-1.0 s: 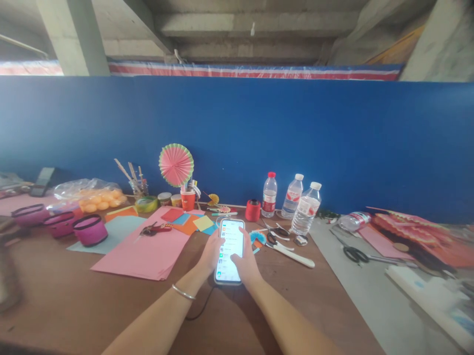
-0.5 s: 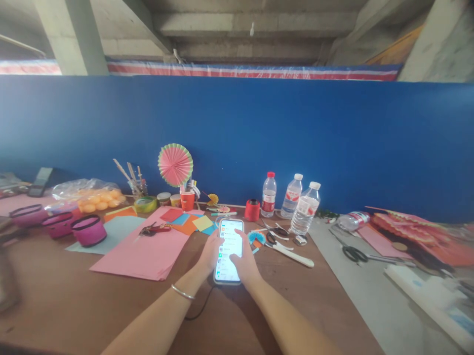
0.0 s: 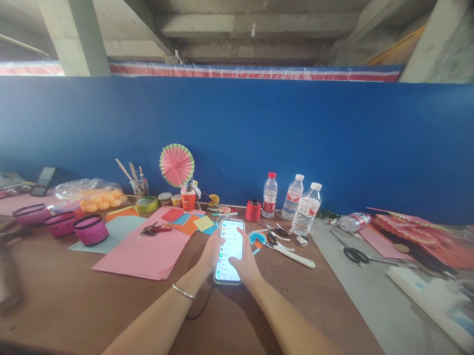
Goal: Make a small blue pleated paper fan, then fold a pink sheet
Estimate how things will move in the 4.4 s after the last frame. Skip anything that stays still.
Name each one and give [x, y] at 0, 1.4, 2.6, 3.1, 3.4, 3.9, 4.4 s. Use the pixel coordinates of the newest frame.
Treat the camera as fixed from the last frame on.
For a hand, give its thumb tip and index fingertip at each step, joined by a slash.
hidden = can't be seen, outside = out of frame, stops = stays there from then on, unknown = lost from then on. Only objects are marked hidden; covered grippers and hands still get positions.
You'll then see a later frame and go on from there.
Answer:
smartphone: [230, 251] [221, 244] [222, 245] stops
left hand: [226, 242]/[229, 229] [213, 229]/[217, 233] [218, 231]/[218, 229] [215, 227]/[218, 229] stops
right hand: [234, 261]/[238, 230] [220, 271]/[236, 229] [230, 256]/[233, 234] [231, 255]/[234, 234] [231, 255]/[233, 234] [234, 251]/[233, 234] [235, 251]/[233, 234]

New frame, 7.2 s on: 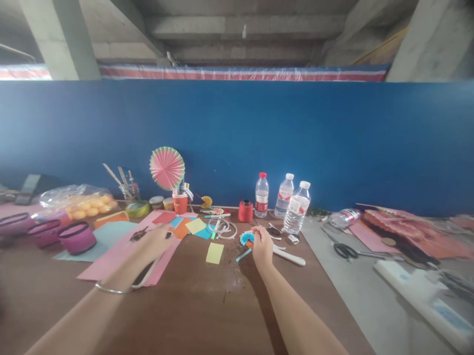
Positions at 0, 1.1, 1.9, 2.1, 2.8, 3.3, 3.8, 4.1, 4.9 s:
smartphone: [144, 268] [144, 258] stops
white tape strip: [216, 227] [215, 225] [216, 220] [219, 219] [224, 235] [225, 235] [228, 236] [228, 235] [232, 237]
left hand: [184, 237]/[186, 231] [214, 237]/[219, 233] [212, 227]/[215, 227] [213, 227]/[216, 225] [222, 234]/[226, 226] [221, 233]/[225, 237] [223, 236]/[226, 238] [223, 236]/[226, 237] [229, 239]/[228, 247]
right hand: [257, 232]/[251, 230] [250, 234]/[246, 234] [248, 236]/[243, 235] [246, 236]/[243, 232] [231, 242]/[226, 246] [234, 240]/[230, 257] [236, 243]/[238, 257] [235, 240]/[240, 257] [246, 232]/[233, 256]

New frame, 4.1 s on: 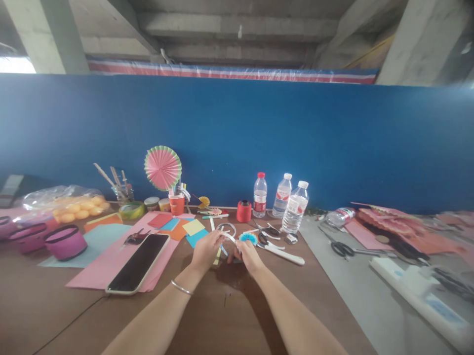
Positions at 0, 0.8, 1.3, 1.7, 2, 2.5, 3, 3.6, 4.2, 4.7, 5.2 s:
white tape strip: [228, 237] [232, 239] [230, 239] [229, 239] [228, 241] [227, 240] [213, 225] [205, 231] [197, 237] stops
thin blue paper stick: [238, 261] [238, 261] [238, 261] [238, 261] [238, 261] [238, 261] [238, 261] [231, 252] [225, 244] [224, 250] [221, 251]
left hand: [222, 237]/[226, 238] [228, 240]/[228, 249] [230, 243]/[230, 251] [229, 242]/[231, 251] [228, 245]/[230, 253] [227, 245]/[226, 253] [219, 233]/[222, 237] [216, 240]/[219, 230] [232, 240]/[231, 241] [228, 236]/[225, 237] [228, 238]/[226, 236]
right hand: [235, 242]/[240, 259] [246, 233]/[233, 258] [238, 238]/[236, 236] [236, 242]/[233, 234] [234, 245]/[229, 245] [233, 244]/[231, 247] [248, 238]/[248, 220] [242, 256]/[233, 231] [237, 246]/[238, 225] [241, 237]/[238, 231] [238, 241]/[238, 226]

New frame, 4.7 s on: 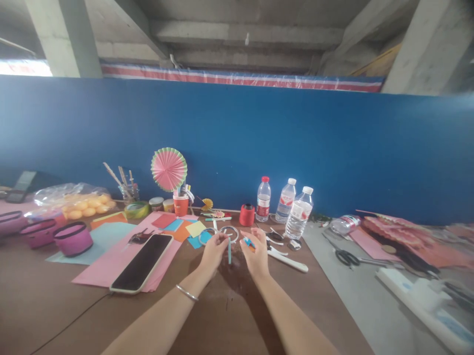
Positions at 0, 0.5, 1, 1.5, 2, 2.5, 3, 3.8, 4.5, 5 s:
left hand: [231, 239]/[228, 239] [231, 241]/[230, 239] [233, 242]/[235, 244] [238, 247]/[236, 251] [238, 251]/[237, 252] [238, 249]/[237, 252] [235, 245]/[233, 247] [235, 244]/[237, 240] stops
right hand: [244, 241]/[242, 234] [241, 244]/[242, 229] [239, 245]/[248, 225] [241, 244]/[250, 226] [241, 243]/[251, 225] [241, 243]/[249, 225] [245, 238]/[244, 238] [237, 244]/[242, 239] [238, 243]/[242, 240] [238, 242]/[239, 245]

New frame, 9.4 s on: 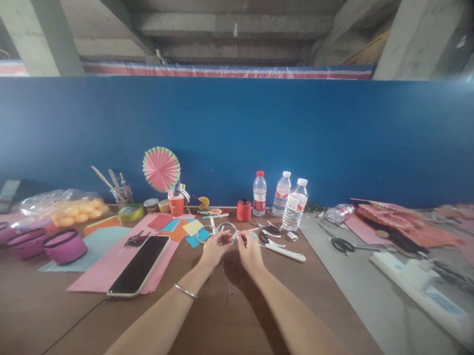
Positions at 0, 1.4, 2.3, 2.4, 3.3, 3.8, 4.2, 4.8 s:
thin blue paper stick: [234, 237] [233, 241] [233, 239] [233, 239] [234, 239] [235, 239] [241, 243] [240, 244]

